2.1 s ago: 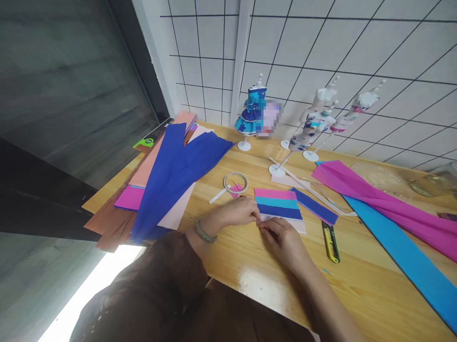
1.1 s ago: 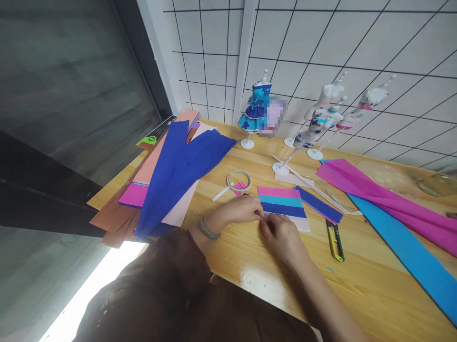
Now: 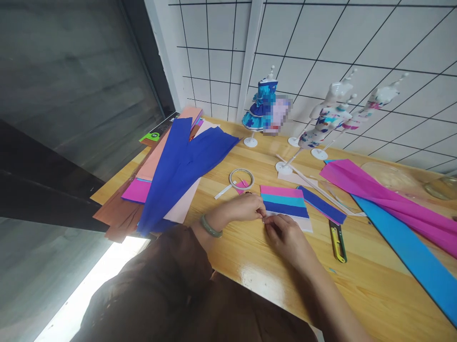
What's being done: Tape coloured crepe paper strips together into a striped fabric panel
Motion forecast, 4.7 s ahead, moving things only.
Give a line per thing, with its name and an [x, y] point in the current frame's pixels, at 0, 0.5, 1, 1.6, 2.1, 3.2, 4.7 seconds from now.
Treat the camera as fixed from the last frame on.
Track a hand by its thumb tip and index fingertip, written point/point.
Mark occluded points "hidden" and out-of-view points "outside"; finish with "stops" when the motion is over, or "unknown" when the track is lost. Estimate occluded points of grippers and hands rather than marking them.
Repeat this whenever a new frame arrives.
left hand: [262, 215]/[265, 221] [262, 216]/[265, 221] [262, 207]/[254, 217] [266, 204]/[257, 214] [275, 205]/[267, 207] [281, 213]/[272, 207] [273, 213]/[279, 221]
right hand: [270, 226]/[264, 224] [269, 226]/[264, 225] [279, 218]/[278, 219] [288, 214]/[287, 215] [294, 211]/[293, 211] [274, 217]/[271, 223] [279, 214]/[275, 219]

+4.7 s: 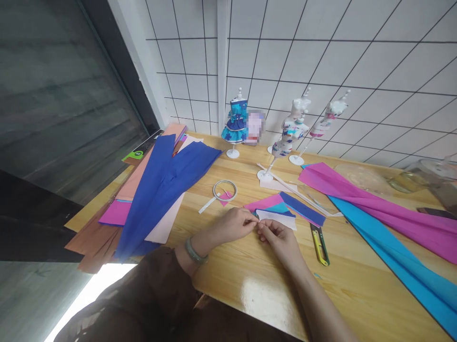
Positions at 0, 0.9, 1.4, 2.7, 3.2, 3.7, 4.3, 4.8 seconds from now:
left hand: [255, 223]/[261, 230] [254, 225]/[261, 230] [254, 224]/[259, 232] [256, 225]/[261, 231] [256, 225]/[260, 232] [255, 225]/[254, 233] [253, 225]/[250, 232] [255, 225]/[249, 232]

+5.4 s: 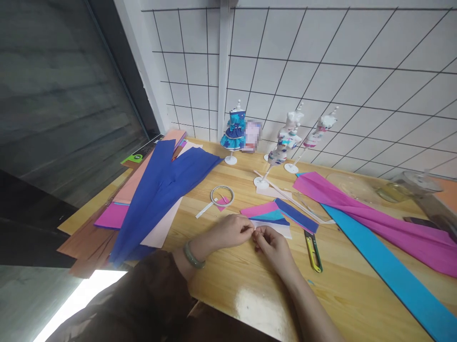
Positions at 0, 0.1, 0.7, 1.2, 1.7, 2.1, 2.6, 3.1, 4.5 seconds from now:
left hand: [250, 231]/[249, 239] [250, 232]/[250, 238] [250, 231]/[249, 236] [250, 232]/[247, 237] [249, 232]/[251, 239] [249, 233]/[254, 236] [249, 233]/[250, 238] [250, 232]/[250, 237] [251, 218]/[247, 226]

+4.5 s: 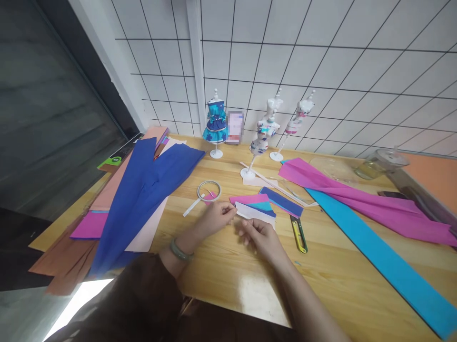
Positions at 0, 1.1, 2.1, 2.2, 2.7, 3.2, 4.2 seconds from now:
striped crepe paper panel: [254, 208] [246, 203] [235, 206] [233, 206] [234, 207] [244, 204] [241, 204]
left hand: [237, 210]/[234, 218] [217, 186]/[219, 205] [239, 206]/[238, 215] [240, 206]/[239, 214] [240, 206]/[238, 216] [246, 219]/[242, 218] [243, 221]/[243, 222]
right hand: [243, 221]/[242, 232] [264, 211]/[266, 207] [250, 220]/[251, 211] [251, 219]/[251, 211] [246, 221]/[248, 210] [254, 217]/[258, 207] [249, 220]/[254, 210]

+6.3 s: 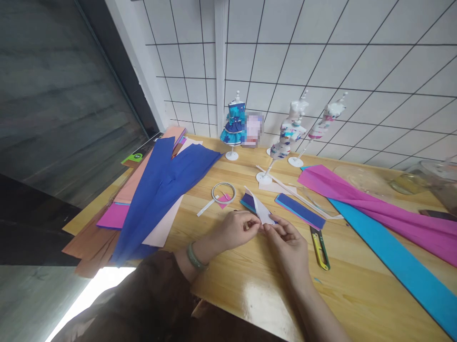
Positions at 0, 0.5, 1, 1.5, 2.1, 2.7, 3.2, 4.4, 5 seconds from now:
left hand: [259, 226]/[261, 228] [259, 227]/[261, 228] [260, 226]/[261, 227] [259, 226]/[260, 229] [255, 219]/[258, 224] [260, 220]/[255, 226] [256, 218]/[252, 225] [260, 231]/[262, 225] [258, 231]/[261, 222]
right hand: [267, 226]/[270, 216] [267, 226]/[271, 217] [265, 226]/[269, 217] [266, 226]/[270, 217] [271, 225]/[273, 216] [262, 228]/[263, 218] [270, 227]/[271, 220] [262, 234]/[262, 219] [261, 233]/[261, 219]

